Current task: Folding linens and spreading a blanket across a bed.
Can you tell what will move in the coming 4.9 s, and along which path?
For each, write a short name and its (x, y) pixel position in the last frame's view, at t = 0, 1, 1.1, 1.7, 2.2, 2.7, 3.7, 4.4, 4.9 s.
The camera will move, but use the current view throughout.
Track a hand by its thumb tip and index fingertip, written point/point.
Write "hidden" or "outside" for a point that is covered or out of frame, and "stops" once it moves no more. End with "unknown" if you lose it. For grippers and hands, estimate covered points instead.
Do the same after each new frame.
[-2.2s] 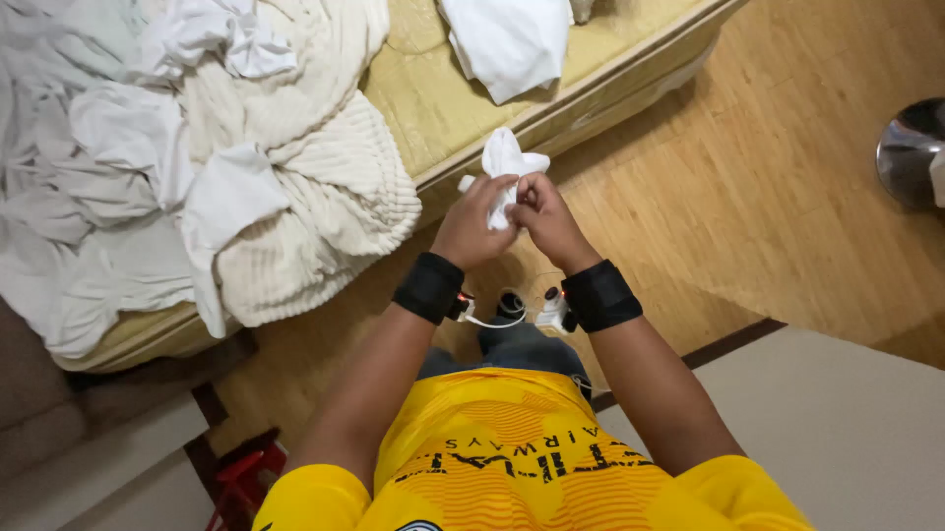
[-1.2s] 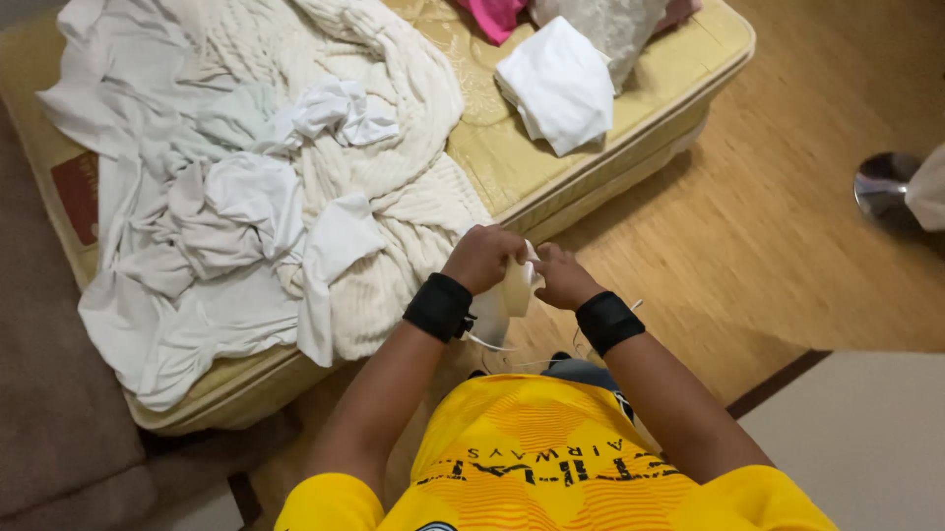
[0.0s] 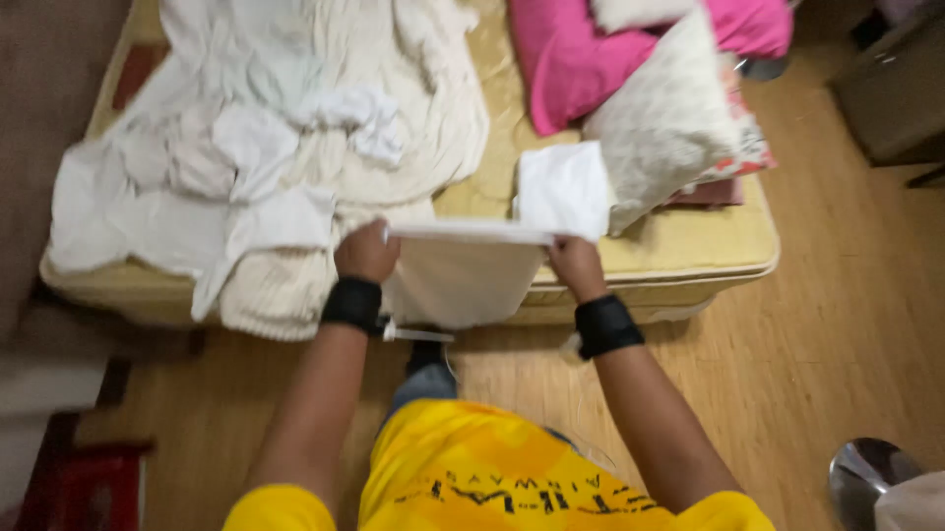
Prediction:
white pillowcase: (465, 268) (416, 188) (423, 206) (419, 213) (419, 218) (422, 222) (579, 227) (572, 218) (587, 286)
left hand: (395, 234)/(385, 231) (376, 219)/(372, 210) (396, 258)/(387, 252) (427, 263)/(420, 255) (407, 214)/(408, 207) (410, 220)/(413, 219) (557, 224)/(567, 211) (551, 226)/(569, 174) (558, 236)/(540, 237)
right hand: (547, 242)/(552, 243) (494, 203)/(505, 198) (495, 229)/(505, 229) (482, 223)/(486, 211) (450, 216)/(454, 195) (439, 216)/(439, 209) (560, 257)/(557, 228) (599, 215)/(609, 210) (621, 277)/(619, 290)

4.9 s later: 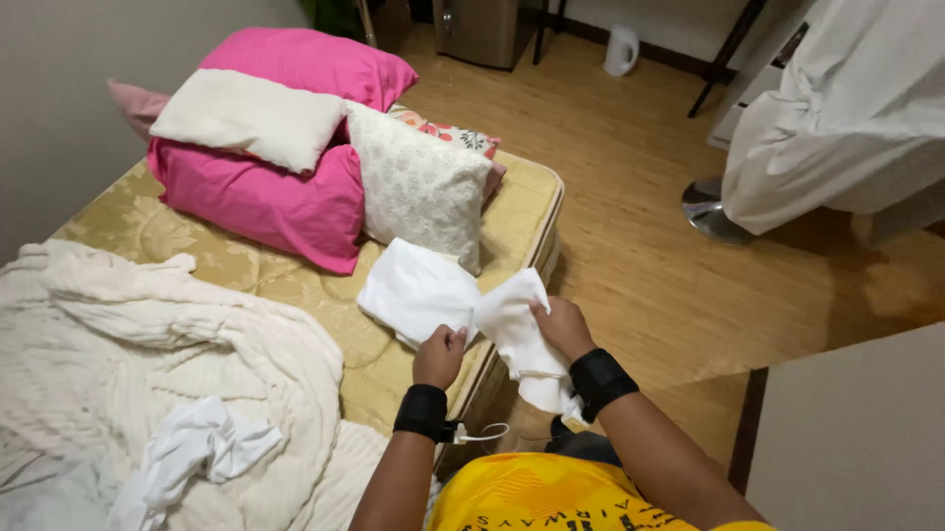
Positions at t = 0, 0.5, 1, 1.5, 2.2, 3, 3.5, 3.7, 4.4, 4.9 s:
white pillowcase: (524, 336) (556, 321) (525, 306) (462, 314) (462, 311) (435, 282) (432, 269) stops
left hand: (463, 331)/(452, 345) (573, 335)/(541, 286) (537, 317)/(522, 312) (493, 342)/(458, 314) (480, 353)/(459, 319) (445, 312)/(410, 307) (450, 339)/(427, 345) (452, 414)/(431, 423) outside outside
right hand: (531, 304)/(537, 310) (565, 297)/(547, 297) (544, 286)/(531, 283) (485, 310)/(475, 306) (487, 308)/(480, 306) (461, 265)/(457, 240) (459, 274)/(443, 254) (445, 310)/(424, 290) outside outside

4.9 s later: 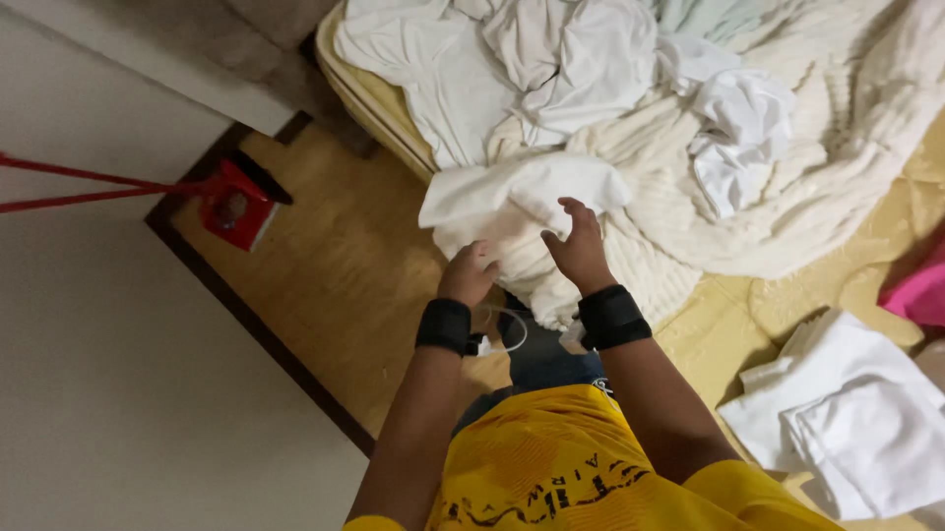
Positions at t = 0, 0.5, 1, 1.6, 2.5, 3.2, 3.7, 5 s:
white pillowcase: (517, 192) (522, 191) (519, 207) (564, 379) (793, 523) (890, 439) (835, 405) (845, 413)
left hand: (498, 262)/(485, 243) (511, 192)/(497, 193) (502, 236)/(510, 228) (548, 383)/(563, 370) (790, 522)/(795, 504) (864, 427)/(893, 392) (812, 421)/(836, 402) (709, 487)/(711, 460)
right hand: (545, 233)/(562, 198) (534, 209)/(535, 187) (521, 265)/(520, 260) (608, 418)/(613, 405) outside (901, 451)/outside (817, 422)/(860, 409) (756, 489)/(786, 460)

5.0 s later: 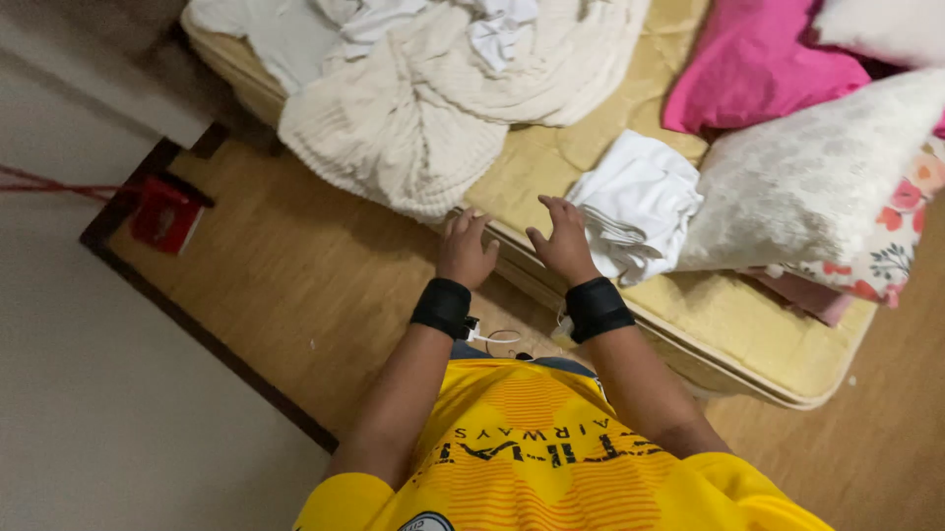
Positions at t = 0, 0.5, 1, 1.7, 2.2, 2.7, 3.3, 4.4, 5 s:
white pillowcase: (499, 27) (499, 27) (499, 27) (499, 27) (499, 27) (501, 4) (479, 37) (344, 229) (337, 257)
left hand: (495, 244)/(487, 217) (325, 235)/(311, 218) (314, 159)/(309, 133) (415, 61)/(417, 41) (445, 56)/(451, 42) (454, 61)/(468, 38) (458, 72)/(473, 64) (338, 212)/(350, 192) (310, 196)/(314, 190)
right hand: (530, 233)/(543, 198) (375, 198)/(377, 159) (385, 149)/(401, 112) (472, 62)/(493, 38) (486, 85)/(503, 76) (485, 77)/(496, 68) (476, 76)/(490, 68) (369, 209)/(379, 218) (365, 297)/(378, 295)

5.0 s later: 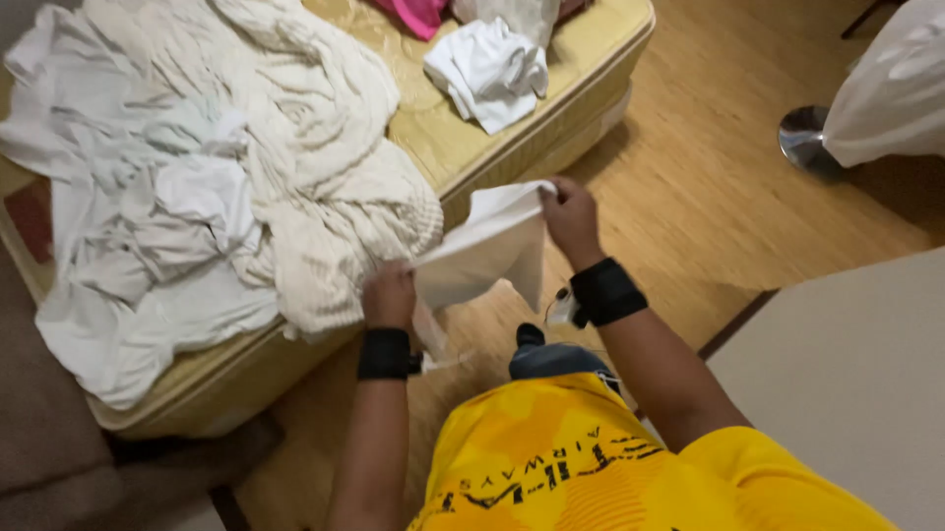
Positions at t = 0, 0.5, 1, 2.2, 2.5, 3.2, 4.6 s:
white pillowcase: (480, 251) (519, 226) (583, 191) (383, 288) (403, 319) (467, 256) (448, 242)
left hand: (409, 271)/(402, 270) (411, 219)/(413, 210) (551, 208)/(531, 189) (345, 310)/(349, 305) (318, 343)/(322, 340) (368, 288)/(346, 257) (400, 314)/(393, 320)
right hand: (542, 190)/(540, 186) (627, 141)/(634, 149) (544, 160)/(554, 152) (458, 259)/(451, 263) (472, 240)/(452, 243) (524, 199)/(527, 168) (479, 146)/(484, 139)

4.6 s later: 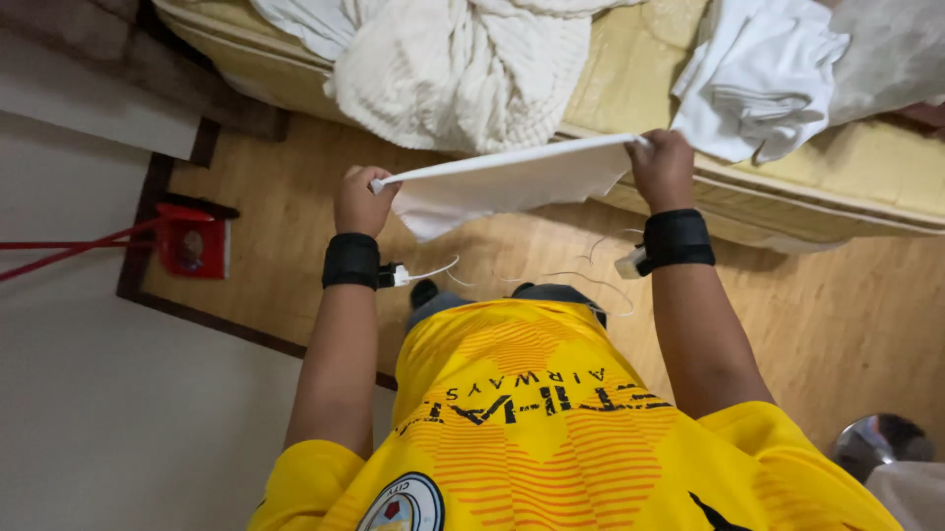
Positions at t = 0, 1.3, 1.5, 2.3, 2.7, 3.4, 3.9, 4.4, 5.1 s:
white pillowcase: (506, 180) (509, 221) (544, 196) (659, 78) outside (623, 114) (633, 95) (605, 121) (682, 57)
left hand: (398, 188)/(390, 185) (513, 188)/(530, 184) (544, 161)/(561, 156) (619, 22)/(634, 6) outside (564, 170)/(562, 162) (587, 103)/(575, 93) (567, 132)/(557, 105) (616, 80)/(609, 51)
right hand: (626, 144)/(640, 144) (538, 249)/(547, 223) (560, 245)/(568, 221) (755, 58)/(763, 42) outside (661, 192)/(663, 191) (692, 109)/(693, 109) (639, 139)/(661, 140) (730, 59)/(746, 56)

